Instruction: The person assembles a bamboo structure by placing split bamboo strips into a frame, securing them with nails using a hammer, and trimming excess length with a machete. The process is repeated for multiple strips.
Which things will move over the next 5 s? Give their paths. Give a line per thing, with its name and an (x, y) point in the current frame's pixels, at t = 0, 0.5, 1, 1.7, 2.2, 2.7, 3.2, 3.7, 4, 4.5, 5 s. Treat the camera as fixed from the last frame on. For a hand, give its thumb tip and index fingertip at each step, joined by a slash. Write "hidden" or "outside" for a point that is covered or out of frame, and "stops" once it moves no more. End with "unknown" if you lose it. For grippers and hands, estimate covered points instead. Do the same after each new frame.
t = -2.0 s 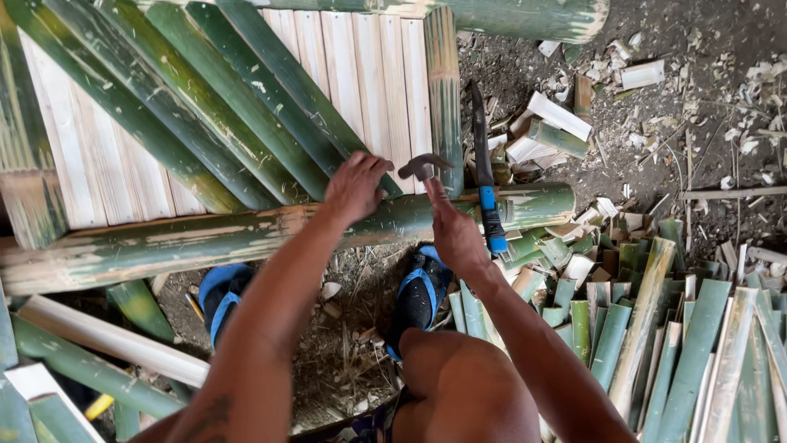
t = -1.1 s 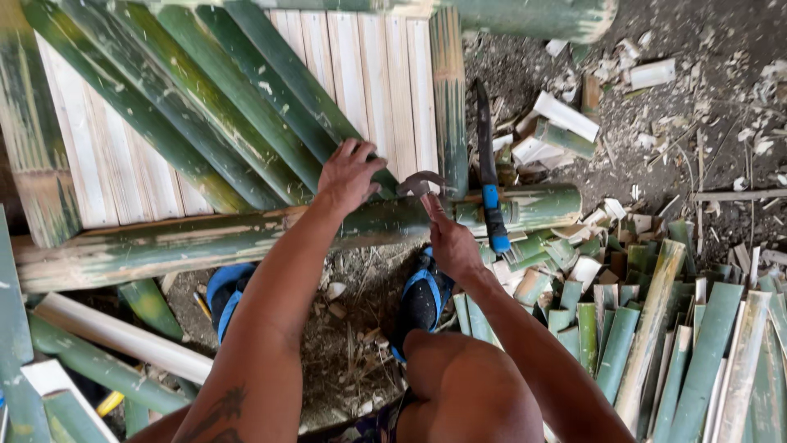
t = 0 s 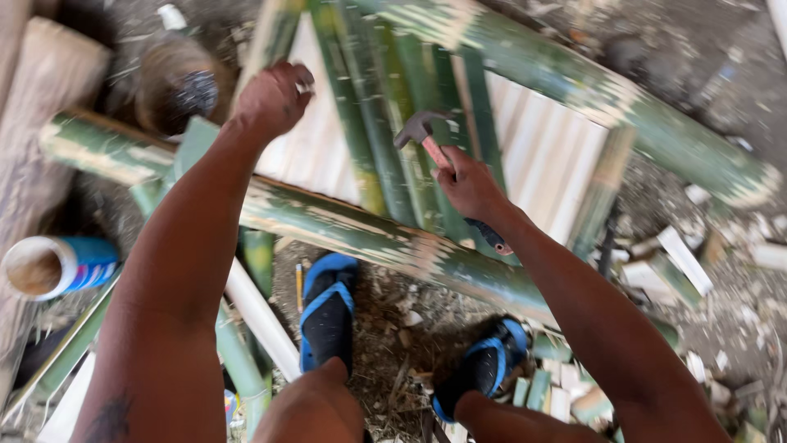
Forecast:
claw hammer with orange and black handle: (443, 166) (360, 146) (356, 148) (527, 123) (517, 131) (512, 105) (520, 102) (508, 103) (498, 98) (495, 120) (526, 79)
left hand: (307, 94)/(307, 86) (201, 115)/(196, 110) (194, 106)/(191, 99) (432, 73)/(434, 58) (476, 71)/(477, 65) (469, 77)/(473, 63) (472, 69)/(473, 59) (475, 134)/(490, 118) (474, 136)/(489, 119) (471, 142)/(477, 133) (472, 137)/(486, 118)
right hand: (436, 170)/(439, 154) (345, 143)/(358, 146) (342, 148)/(351, 145) (524, 118)/(539, 101) (515, 138)/(526, 114) (511, 112)/(514, 76) (518, 111)/(527, 79) (508, 112)/(511, 101) (500, 106)/(507, 99) (498, 99)/(509, 95) (520, 85)/(519, 79)

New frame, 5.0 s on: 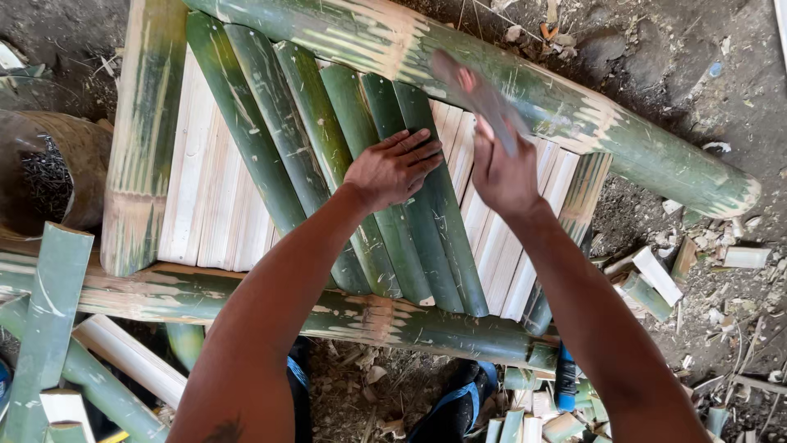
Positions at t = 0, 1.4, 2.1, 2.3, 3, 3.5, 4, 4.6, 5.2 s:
claw hammer with orange and black handle: (486, 113) (310, 253) (345, 266) stops
flat green split bamboo strip: (44, 326) (44, 326) (44, 326) (44, 326) (27, 390) (201, 306) (665, 307) (523, 200) (493, 207)
left hand: (424, 180)/(439, 156) (79, 400)/(85, 376) outside outside outside (137, 414)/(154, 380) outside/(770, 401) (394, 361)/(395, 345) (516, 234)/(464, 202)
right hand: (479, 130)/(477, 120) (273, 305)/(277, 279) outside outside outside/(288, 423) outside/(315, 433) outside (531, 304)/(563, 268) (527, 313)/(549, 274)

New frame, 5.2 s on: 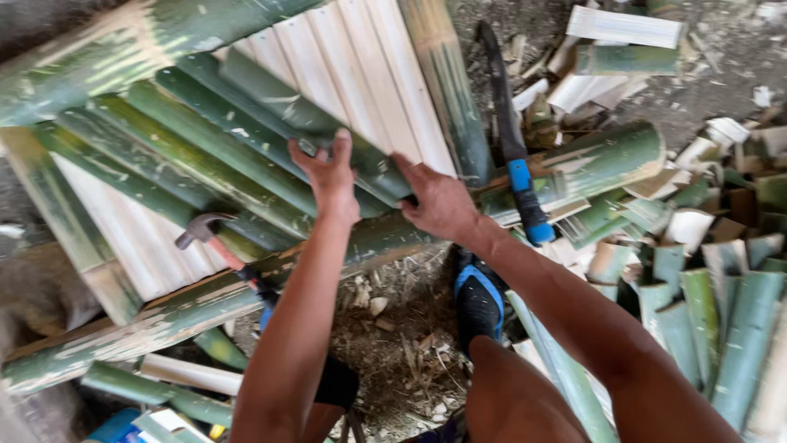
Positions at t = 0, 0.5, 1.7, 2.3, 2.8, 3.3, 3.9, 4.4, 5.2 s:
machete with blue handle: (512, 141) (591, 162) (546, 147) (528, 143) (413, 116) (413, 120) (424, 114) (439, 114) (437, 120)
flat green split bamboo strip: (317, 127) (477, 215) (482, 230) (405, 225) (342, 134) (343, 133) (342, 124) stops
left hand: (343, 137)/(289, 141) (458, 265)/(455, 235) (464, 278)/(461, 251) (419, 207)/(415, 203) (315, 131)/(284, 117) (349, 175)/(385, 154) (350, 165)/(382, 136) (356, 163)/(381, 138) (358, 168)/(380, 138)
right hand: (399, 202)/(392, 152) (574, 231)/(599, 210) (551, 240)/(572, 224) (518, 232)/(532, 229) (439, 205)/(449, 185) (429, 214)/(440, 191) (446, 205)/(455, 184) (451, 200)/(460, 184) (452, 204)/(455, 191)

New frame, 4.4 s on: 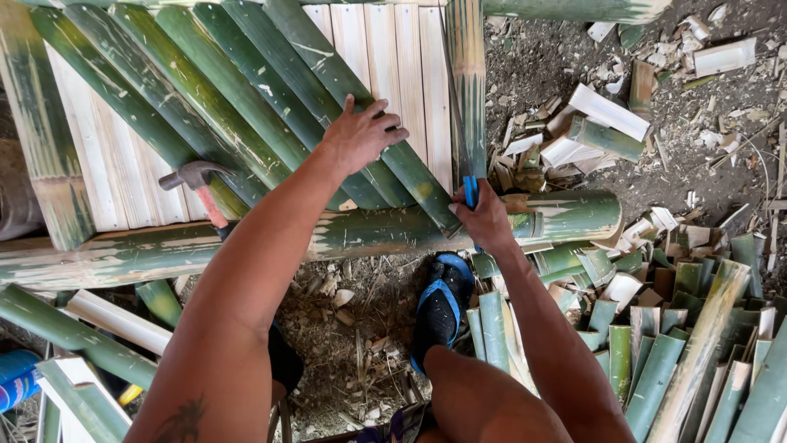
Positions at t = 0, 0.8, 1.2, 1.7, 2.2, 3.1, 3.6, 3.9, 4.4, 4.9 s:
machete with blue handle: (459, 129) (457, 131) (466, 132) (461, 134) (493, 222) (451, 213) (662, 233) (613, 170) (570, 194) (533, 209)
flat green split bamboo strip: (363, 117) (360, 112) (360, 115) (359, 111) (363, 113) (364, 117) (372, 116) (386, 224) (477, 266) (480, 268)
left hand: (375, 151)/(404, 134) (377, 156)/(404, 134) (378, 155)/(403, 133) (373, 161)/(401, 136) (377, 166)/(406, 138) (376, 163)/(405, 138) (385, 155)/(415, 135) (430, 224)/(428, 188) (459, 292)/(452, 269) (465, 288)/(456, 266)
right hand: (455, 206)/(465, 194) (456, 210)/(461, 199) (455, 205)/(465, 195) (460, 199)/(465, 199) (534, 229)/(551, 234) (486, 221)/(503, 212) (657, 238)/(672, 247) (579, 246)/(595, 239) (538, 285)/(553, 269) (518, 269)/(531, 267)

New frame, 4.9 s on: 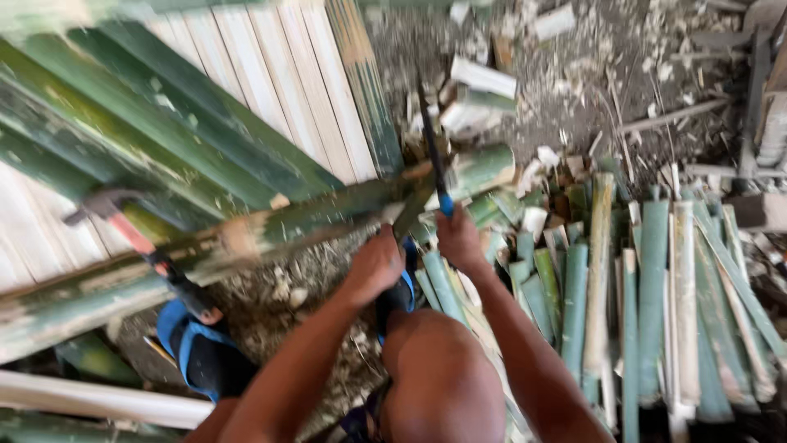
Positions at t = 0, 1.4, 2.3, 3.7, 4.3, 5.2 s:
machete with blue handle: (434, 154) (439, 165) (427, 176) (416, 121) (416, 121) (432, 118)
flat green split bamboo strip: (406, 221) (404, 226) (399, 222) (230, 86) (237, 95) (254, 91)
left hand: (398, 242)/(386, 226) (391, 250)/(379, 223) (387, 248)/(370, 222) (258, 116)/(228, 60) (262, 129)/(262, 92) (298, 146)/(310, 113)
right hand: (437, 211)/(447, 206) (448, 218)/(457, 216) (427, 213)/(442, 208) (330, 174)/(334, 140) (341, 165)/(336, 137) (432, 170)/(438, 142)

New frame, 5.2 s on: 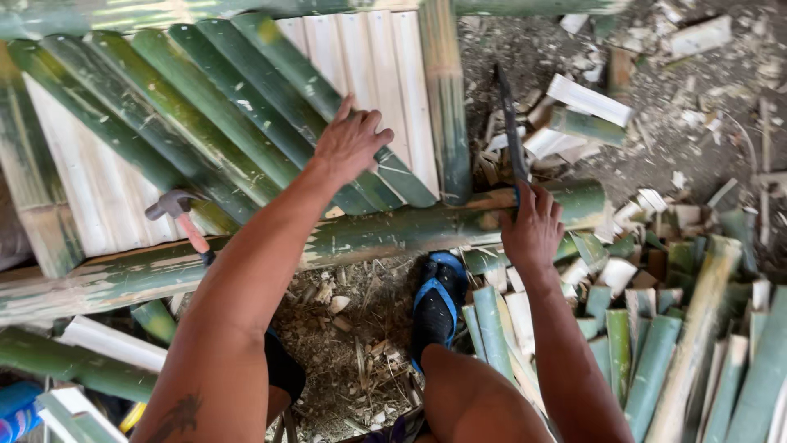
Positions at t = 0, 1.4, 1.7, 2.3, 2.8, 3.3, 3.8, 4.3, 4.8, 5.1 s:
machete with blue handle: (516, 160) (501, 227) (533, 188) (492, 189) (494, 194) (500, 182) (491, 167) stops
flat green split bamboo strip: (334, 111) (452, 246) (452, 247) (451, 244) (451, 247) (346, 235) (315, 118) (316, 123) (304, 119) (304, 119)
left hand: (368, 170)/(385, 137) (429, 273)/(431, 250) (424, 268)/(428, 249) (420, 269)/(428, 245) (421, 272)/(429, 246) (415, 249)/(409, 206) (366, 190)/(381, 149) (355, 176)/(352, 130) (237, 208)/(234, 190) (73, 242)/(62, 214)
right hand: (505, 214)/(518, 185) (496, 268)/(510, 256) (510, 269)/(525, 264) (490, 262)/(504, 262) (492, 264)/(507, 255) (503, 247)/(519, 232) (399, 213)/(409, 183) (401, 211)/(403, 185) (345, 212)/(346, 199) (199, 244)/(232, 230)

